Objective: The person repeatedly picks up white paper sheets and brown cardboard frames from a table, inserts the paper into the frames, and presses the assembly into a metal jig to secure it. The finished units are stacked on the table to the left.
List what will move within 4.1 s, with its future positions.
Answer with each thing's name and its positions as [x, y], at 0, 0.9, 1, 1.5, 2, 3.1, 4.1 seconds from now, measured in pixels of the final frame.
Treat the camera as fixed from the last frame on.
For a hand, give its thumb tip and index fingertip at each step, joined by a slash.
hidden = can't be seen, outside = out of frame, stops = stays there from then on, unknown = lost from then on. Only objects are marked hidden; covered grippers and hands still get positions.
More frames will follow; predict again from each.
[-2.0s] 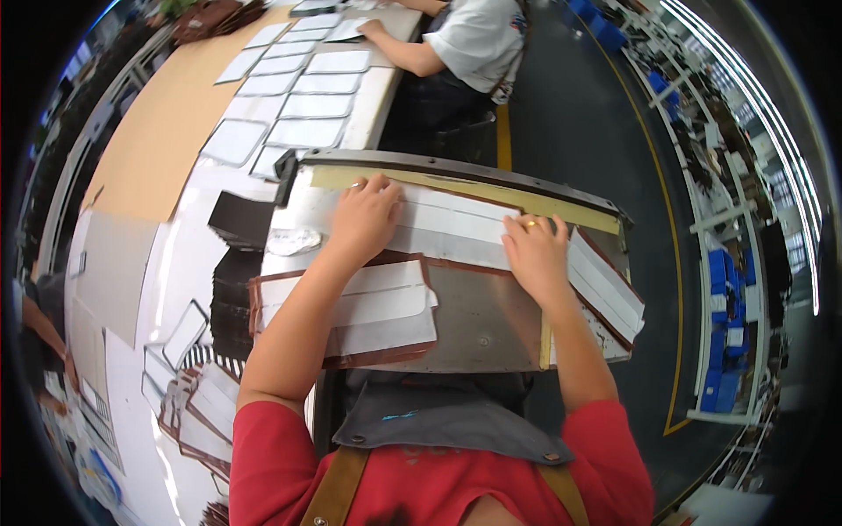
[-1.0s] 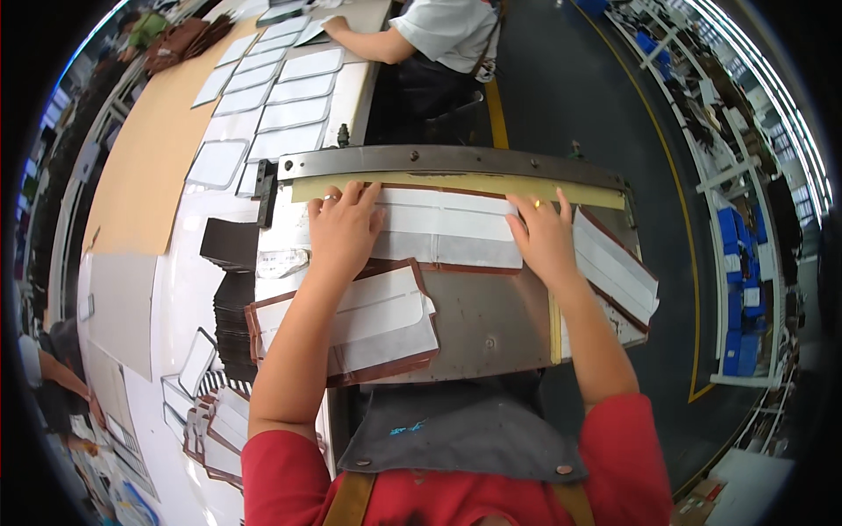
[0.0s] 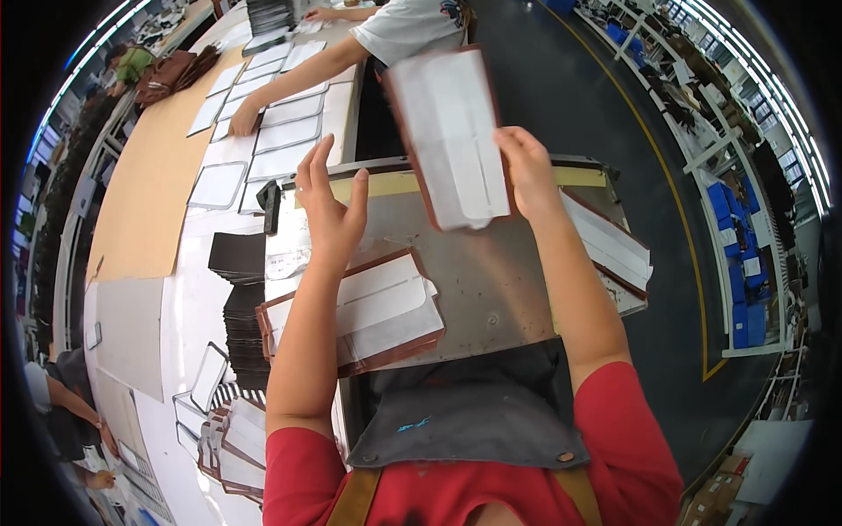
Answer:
brown-edged panel with white lining: [447, 138] [422, 201] [422, 203] [422, 211] [422, 213] [424, 220] [591, 240]
brown-edged panel with white lining: [353, 313] [353, 313] [353, 313] [353, 313] [353, 313] [353, 313] [406, 279]
left hand: [361, 172]/[334, 139] [406, 215]/[401, 188] [405, 217]/[401, 188] [409, 219]/[404, 192] [383, 218]/[376, 196] [383, 215]/[368, 188] [429, 295]/[434, 254]
right hand: [495, 130]/[487, 135] [467, 203]/[463, 180] [467, 203]/[461, 180] [470, 203]/[460, 183] [411, 196]/[405, 180] [482, 197]/[475, 190] [643, 265]/[650, 270]

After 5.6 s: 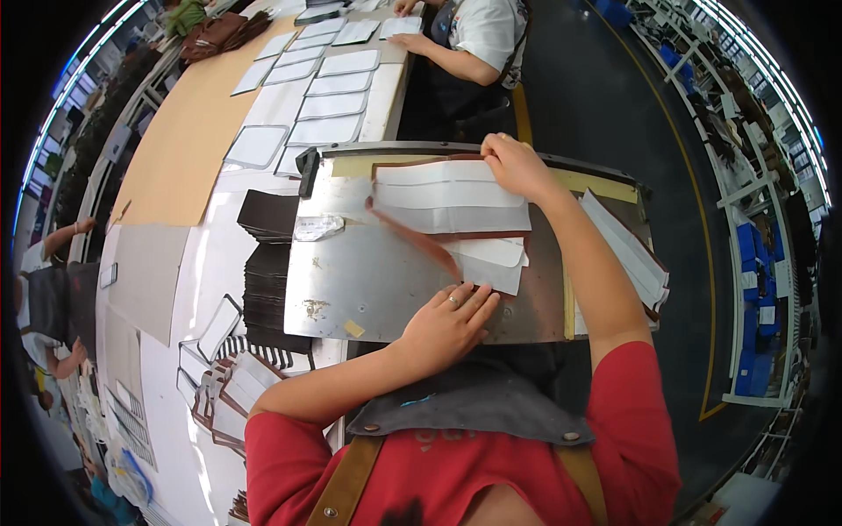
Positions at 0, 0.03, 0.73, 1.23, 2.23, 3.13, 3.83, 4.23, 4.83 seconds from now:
brown-edged panel with white lining: [450, 197] [448, 198] [452, 167] [457, 189] [455, 202] [445, 206] [451, 178] [441, 194] [455, 192]
brown-edged panel with white lining: [454, 254] [453, 255] [435, 264] [430, 273] stops
left hand: [481, 334]/[490, 295] [481, 333]/[490, 294] [491, 322]/[496, 295] [419, 193]/[413, 166] [410, 199]/[412, 173] [401, 191]/[397, 176] [400, 163]/[395, 138] [418, 199]/[424, 174] [427, 195]/[431, 169]
right hand: [491, 157]/[490, 158] [490, 155]/[488, 156] [489, 123]/[484, 121] [509, 186]/[509, 166] [515, 205]/[506, 178] [448, 180]/[442, 171] [473, 206]/[472, 217] [483, 200]/[478, 177] [498, 195]/[491, 174]

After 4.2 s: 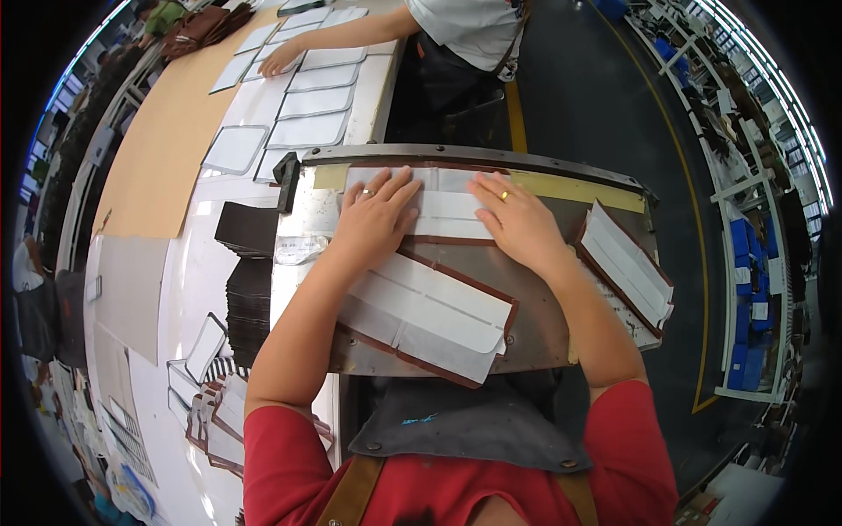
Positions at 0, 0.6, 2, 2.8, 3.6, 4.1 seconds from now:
brown-edged panel with white lining: [434, 204] [450, 200] [466, 192] [638, 269] stops
brown-edged panel with white lining: [421, 316] [421, 316] [437, 311] [455, 211] [457, 202] [458, 204]
left hand: [409, 212]/[415, 182] [418, 206]/[422, 177] [403, 305]/[422, 265] [401, 205]/[391, 176] [412, 203]/[408, 175] [405, 204]/[405, 184]
right hand: [481, 212]/[475, 186] [498, 205]/[490, 182] [548, 194]/[556, 198] [537, 214]/[537, 194] [516, 208]/[513, 184] [517, 214]/[513, 187]

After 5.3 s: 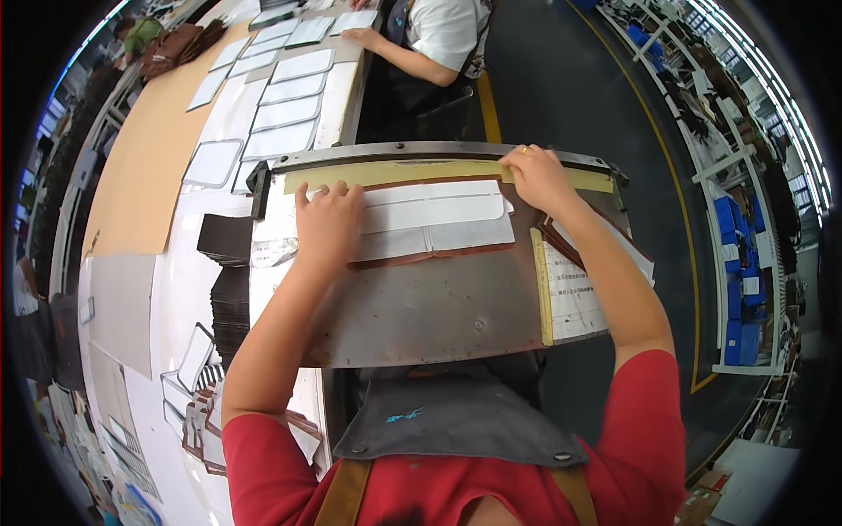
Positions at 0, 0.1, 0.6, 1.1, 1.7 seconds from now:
brown-edged panel with white lining: [424, 220] [424, 218] [413, 214] [415, 220] [387, 245]
left hand: [352, 207]/[352, 193] [353, 204]/[351, 184] [343, 204]/[334, 202] [425, 190]/[431, 164] [430, 192]/[436, 183]
right hand: [511, 174]/[500, 166] [497, 176]/[488, 162] [484, 182]/[481, 166] [471, 179]/[465, 168] [454, 197]/[449, 192]

